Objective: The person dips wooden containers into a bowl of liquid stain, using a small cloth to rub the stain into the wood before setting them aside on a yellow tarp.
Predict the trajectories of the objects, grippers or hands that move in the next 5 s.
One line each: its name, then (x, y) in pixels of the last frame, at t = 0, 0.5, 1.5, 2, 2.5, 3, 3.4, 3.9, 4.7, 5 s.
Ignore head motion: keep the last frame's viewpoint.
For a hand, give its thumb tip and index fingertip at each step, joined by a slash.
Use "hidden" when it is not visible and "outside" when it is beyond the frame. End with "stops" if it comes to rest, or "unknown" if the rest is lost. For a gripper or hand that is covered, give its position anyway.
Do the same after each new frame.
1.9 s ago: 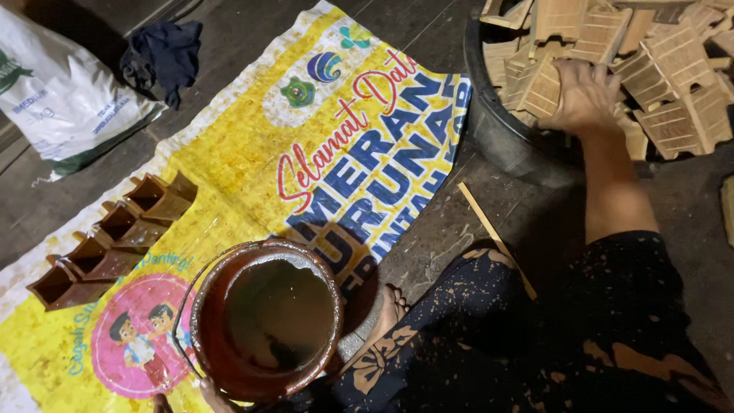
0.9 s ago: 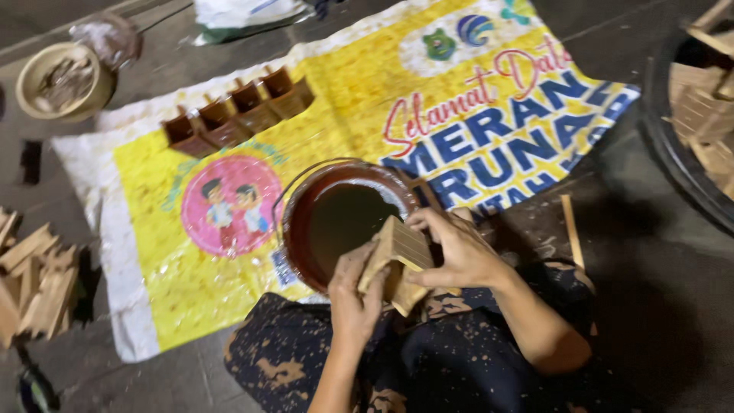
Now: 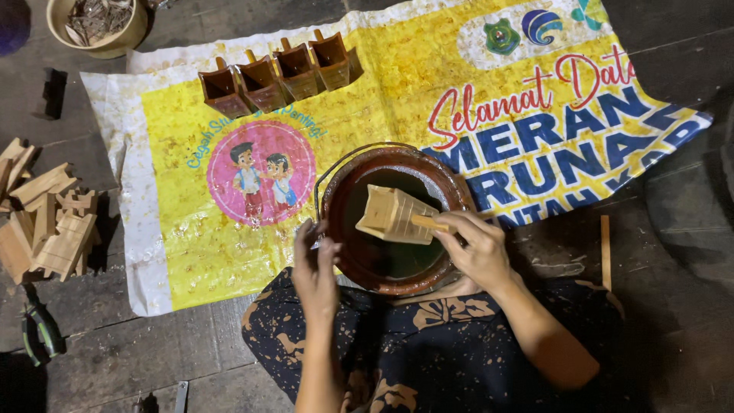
wooden container with handle: (397, 216) (395, 216) (387, 219) (390, 219) (394, 193) (399, 186) (399, 193) (403, 205) stops
left hand: (329, 240)/(313, 220) (310, 286)/(303, 272) (311, 280)/(303, 269) (322, 279)/(313, 268) (366, 232)/(347, 227) (376, 199)/(354, 205) (377, 199)/(348, 202) (396, 213)/(353, 205) (393, 211)/(347, 200) (391, 213)/(346, 198)
right hand: (439, 229)/(435, 223) (417, 223)/(413, 210) (398, 218)/(395, 206) (400, 217)/(399, 211) (435, 224)/(439, 217) (439, 238)/(448, 236) (440, 246)/(450, 245) (462, 231)/(471, 224) (440, 207)/(441, 188) (427, 199)/(424, 169)

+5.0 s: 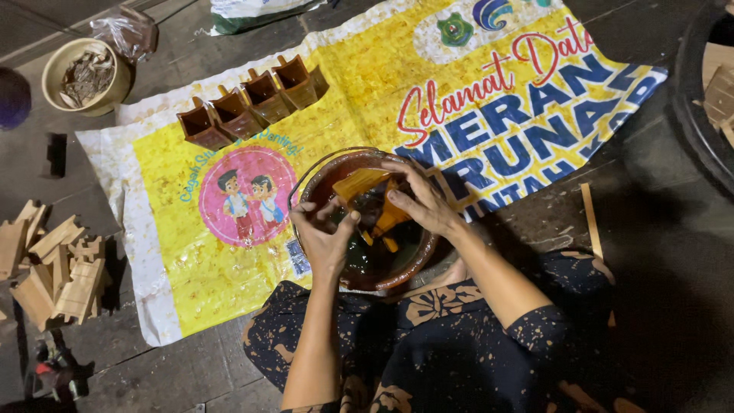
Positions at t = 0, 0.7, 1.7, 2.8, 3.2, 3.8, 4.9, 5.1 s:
wooden container with handle: (369, 200) (359, 181) (373, 208) (383, 200) (384, 201) (386, 194) (381, 204) (383, 207)
left hand: (357, 213)/(314, 205) (350, 221)/(296, 194) (366, 234)/(331, 213) (377, 236)/(325, 187) (377, 239)/(330, 192) (376, 232)/(333, 187) (374, 235)/(327, 195) (373, 230)/(332, 195)
right hand: (386, 195)/(381, 167) (386, 197)/(372, 144) (388, 206)/(386, 171) (402, 213)/(404, 165) (400, 216)/(404, 168) (407, 209)/(410, 161) (404, 211)/(406, 172) (401, 211)/(403, 175)

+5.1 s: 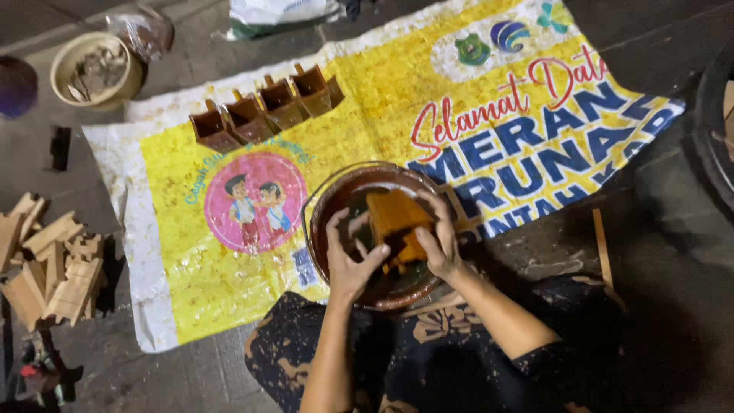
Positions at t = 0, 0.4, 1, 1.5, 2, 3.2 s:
wooden container with handle: (399, 224) (399, 220) (391, 223) (397, 220) (370, 208) (217, 158)
left hand: (390, 247)/(348, 209) (389, 253)/(348, 210) (376, 227)/(348, 210) (387, 246)/(347, 209) (362, 230)/(328, 209) (209, 167)/(211, 169)
right hand: (419, 229)/(421, 192) (420, 236)/(433, 187) (400, 208)/(412, 180) (417, 228)/(423, 188) (386, 199)/(385, 169) (483, 169)/(486, 155)

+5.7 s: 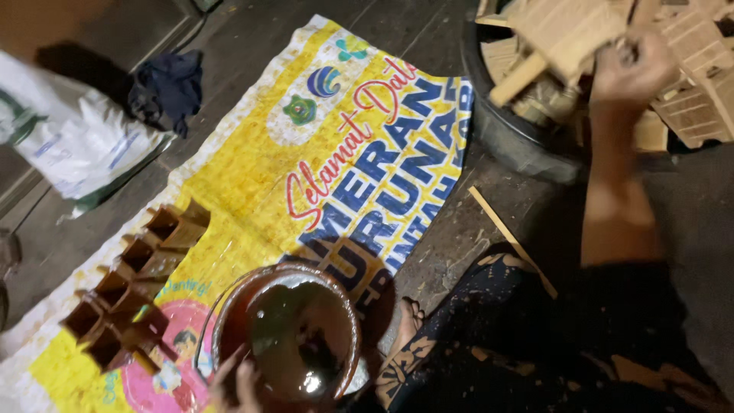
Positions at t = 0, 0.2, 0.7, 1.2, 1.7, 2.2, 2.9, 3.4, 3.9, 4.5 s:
wooden container with handle: (564, 32) (453, 153) (287, 340) (272, 335) (288, 331) (292, 328) (264, 339) (263, 332) (272, 321) (281, 332)
left hand: (256, 356)/(248, 348) (313, 340)/(310, 314) (286, 403)/(281, 382) (280, 372)/(272, 364) (294, 351)/(289, 353) (295, 344)/(292, 347) (277, 365)/(270, 369) (280, 375)/(275, 382) (292, 389)/(272, 393) outside
right hand: (614, 53)/(609, 53) (492, 169)/(499, 162) (323, 329)/(310, 318) (368, 300)/(363, 281) (377, 302)/(370, 284) (378, 301)/(371, 283) (329, 330)/(322, 309) (282, 312)/(308, 295) (278, 324)/(306, 283) (291, 342)/(303, 297)

